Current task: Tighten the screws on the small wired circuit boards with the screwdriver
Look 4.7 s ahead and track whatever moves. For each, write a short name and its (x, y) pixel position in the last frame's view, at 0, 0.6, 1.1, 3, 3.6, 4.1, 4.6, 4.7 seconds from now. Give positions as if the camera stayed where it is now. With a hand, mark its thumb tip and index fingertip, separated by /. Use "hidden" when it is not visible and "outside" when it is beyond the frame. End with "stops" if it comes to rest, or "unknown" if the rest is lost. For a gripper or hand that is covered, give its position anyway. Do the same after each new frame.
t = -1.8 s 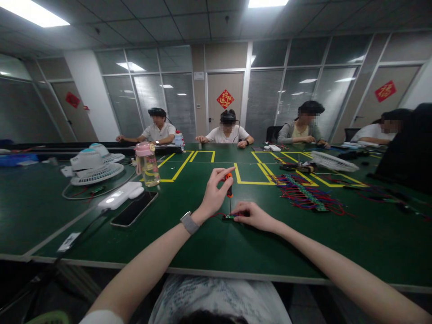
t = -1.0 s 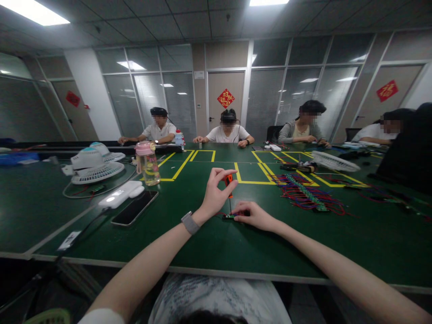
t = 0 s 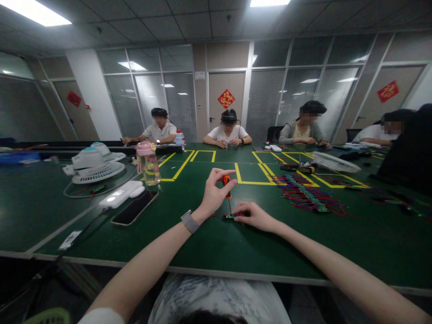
orange and black screwdriver: (228, 191) (230, 190) (230, 190) hidden (228, 208) (224, 195) (219, 186) (220, 187)
small wired circuit board: (229, 217) (229, 217) (229, 217) (228, 216) (231, 217) (232, 217) (241, 220) (258, 225)
right hand: (234, 219)/(231, 217) (234, 219)/(230, 217) (234, 219)/(231, 217) (236, 219)/(232, 218) (236, 216)/(234, 220) (236, 209)/(237, 213) (246, 220)/(247, 223) (264, 225)/(264, 228)

